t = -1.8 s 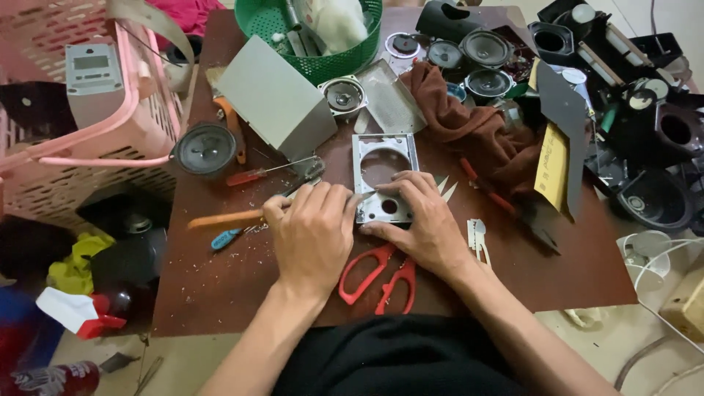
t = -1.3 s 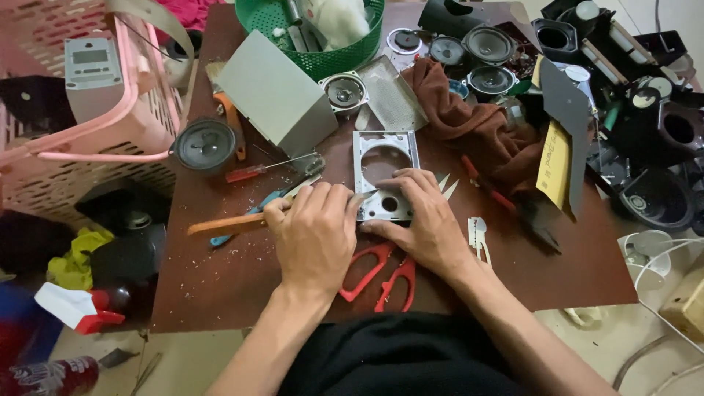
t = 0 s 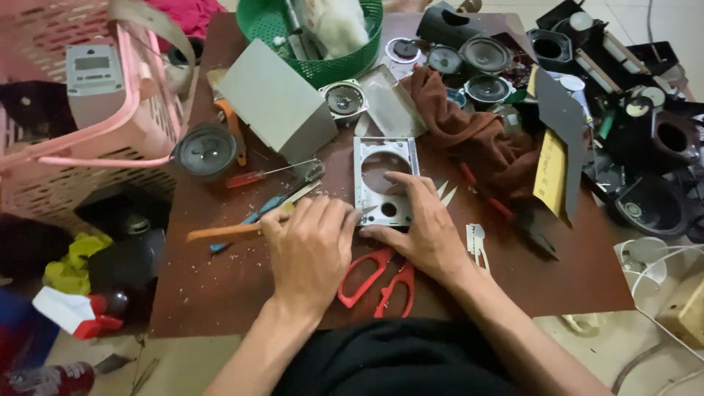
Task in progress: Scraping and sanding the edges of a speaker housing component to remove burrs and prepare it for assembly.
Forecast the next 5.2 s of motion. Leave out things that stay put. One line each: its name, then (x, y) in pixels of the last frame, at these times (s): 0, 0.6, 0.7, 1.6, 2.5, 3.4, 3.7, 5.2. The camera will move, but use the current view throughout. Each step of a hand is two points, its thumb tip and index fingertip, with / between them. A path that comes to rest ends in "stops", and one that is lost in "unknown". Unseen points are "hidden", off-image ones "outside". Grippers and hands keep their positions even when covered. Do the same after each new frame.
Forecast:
wooden-handled knife: (279, 224) (275, 223) (272, 224) (277, 216) (282, 203) (274, 187) (238, 210) (257, 248)
left hand: (359, 209)/(348, 213) (354, 207)/(346, 214) (350, 208)/(342, 213) (355, 203)/(346, 205) (357, 195)/(346, 197) (349, 179)/(336, 180) (317, 188)/(306, 187) (304, 200)/(302, 193)
right hand: (366, 235)/(386, 172) (365, 238)/(383, 176) (365, 237)/(383, 174) (363, 239)/(381, 176) (365, 240)/(383, 176) (365, 240)/(385, 176) (373, 238)/(390, 174) (367, 242)/(378, 202)

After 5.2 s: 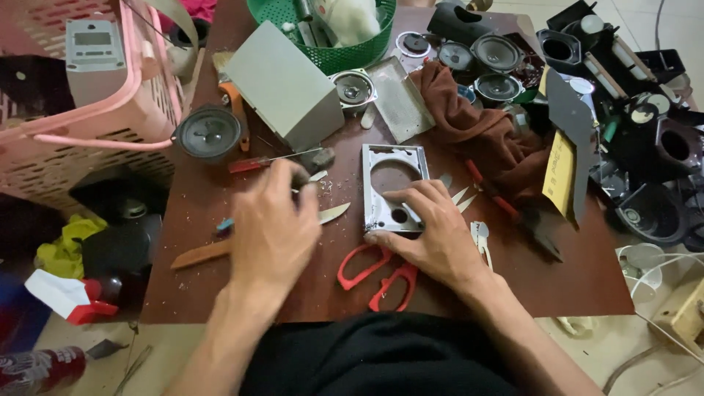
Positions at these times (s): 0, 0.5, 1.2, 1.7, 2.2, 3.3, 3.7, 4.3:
silver speaker housing faceplate: (396, 189) (398, 186) (398, 185) (395, 185) (396, 186) (401, 183) (403, 181) (408, 175)
small yellow sandpaper piece: hidden (368, 206) (371, 213) (368, 206) (371, 173) (373, 225) (374, 232) (331, 193)
left hand: (311, 191)/(309, 184) (369, 203)/(363, 201) (368, 207)/(360, 208) (360, 197)/(357, 200) (361, 164)/(361, 167) (371, 216)/(364, 219) (371, 222)/(365, 225) (331, 192)/(324, 185)
right hand: (372, 237)/(384, 197) (370, 240)/(388, 197) (370, 237)/(387, 196) (369, 237)/(384, 196) (370, 238)/(385, 197) (373, 236)/(387, 193) (375, 234)/(392, 190) (372, 217)/(397, 174)

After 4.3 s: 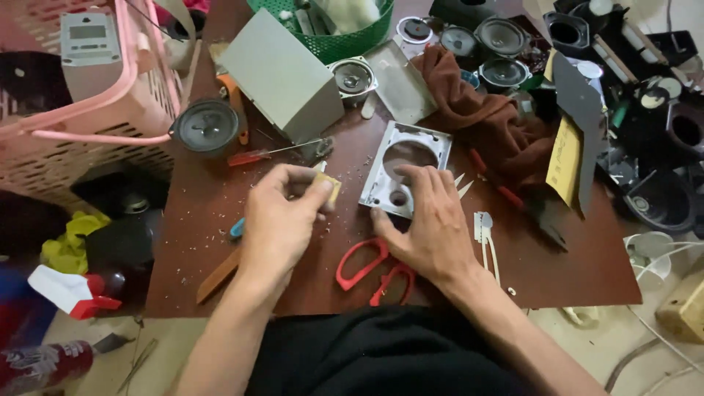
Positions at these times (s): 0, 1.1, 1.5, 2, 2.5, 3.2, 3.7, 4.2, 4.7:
silver speaker housing faceplate: (406, 168) (429, 160) (409, 158) (412, 166) (426, 161) (407, 182) (410, 179) (419, 169) (419, 168)
wooden-handled knife: (242, 255) (242, 255) (242, 255) (242, 255) (242, 255) (242, 255) (242, 255) (242, 255) (266, 234)
small yellow sandpaper piece: (327, 188) (327, 210) (327, 219) stops
blue-handled file: (239, 228) (239, 228) (280, 188) (324, 204) (329, 213) (318, 195) (295, 173) (281, 172) (280, 184)
left hand: (327, 186)/(320, 179) (348, 189)/(343, 189) (283, 199)/(271, 184) (297, 222)/(303, 209) (314, 223)/(311, 218) (306, 208)/(299, 209) (284, 188)/(282, 177) (279, 182)/(275, 171) (313, 205)/(301, 192)
right hand: (369, 212)/(395, 168) (379, 207)/(402, 171) (381, 210)/(393, 171) (396, 216)/(437, 163) (431, 176)/(448, 173) (412, 191)/(433, 204) (411, 192)/(421, 199) (417, 184)/(422, 172) (429, 178)/(424, 190)

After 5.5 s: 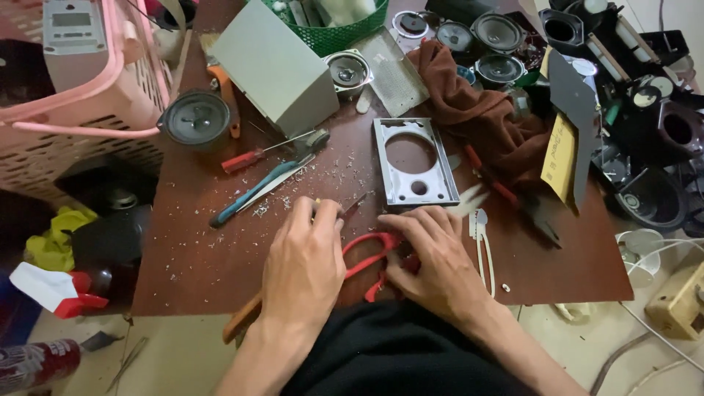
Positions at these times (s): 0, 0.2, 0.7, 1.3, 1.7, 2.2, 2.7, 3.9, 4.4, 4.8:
wooden-handled knife: (295, 271) (295, 271) (283, 222) (191, 202) (191, 196) (193, 194) (194, 200) outside (146, 226) (180, 225)
blue-handled file: (266, 183) (266, 183) (266, 183) (266, 183) (266, 183) (266, 183) (266, 183) (323, 153) (384, 192) (301, 193)
red-handled scissors: (396, 253) (396, 257) (394, 262) (404, 282) (408, 279) (412, 280) (410, 278) (399, 274) stops
orange-handled paintbrush: (219, 75) (219, 75) (219, 75) (219, 75) (203, 88) (220, 99) (219, 94) (186, 145) (308, 221) (304, 244)
red-handled screwdriver: (259, 154) (259, 154) (259, 154) (259, 154) (259, 154) (259, 154) (259, 154) hidden (386, 185) (389, 168)
round black speaker driver: (196, 118) (196, 118) (196, 118) (196, 118) (196, 118) (181, 116) (182, 121) (175, 129) stops
metal tweezers: (274, 185) (274, 185) (274, 185) (274, 185) (274, 185) (274, 185) (274, 185) hidden (385, 194) (391, 178)
left hand: (338, 228)/(338, 215) (337, 228)/(336, 219) (322, 179)/(307, 181) (235, 165)/(232, 168) (247, 157)/(242, 157) (246, 157)/(243, 159) (239, 160)/(222, 146) (103, 164)/(113, 161) (255, 188)/(264, 201) (300, 217)/(262, 222)
right hand: (392, 264)/(381, 220) (395, 253)/(380, 231) (367, 300)/(343, 256) (376, 266)/(396, 268) (382, 261)/(399, 263) (385, 263)/(401, 261) (380, 243)/(390, 241) (357, 174)/(356, 151) (393, 221)/(409, 191) (328, 215)/(324, 204)

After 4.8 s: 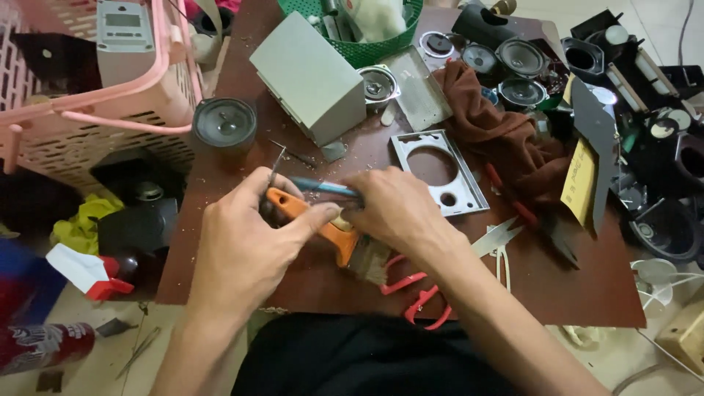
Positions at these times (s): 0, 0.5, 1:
wooden-handled knife: (266, 204) (308, 208) hidden
small yellow sandpaper piece: (342, 223) (406, 175) (429, 174)
blue-handled file: (336, 189) (440, 135) (466, 147)
orange-handled paintbrush: (339, 239) (378, 229) (388, 225)
red-handled screwdriver: (428, 170) (436, 147) (461, 154)
metal tweezers: (418, 182) (429, 161) hidden
left hand: (332, 213)/(295, 215) (354, 220)/(355, 218) (374, 215)/(370, 219)
right hand: (353, 214)/(349, 203) (418, 166)/(431, 176) (450, 171)/(457, 185)

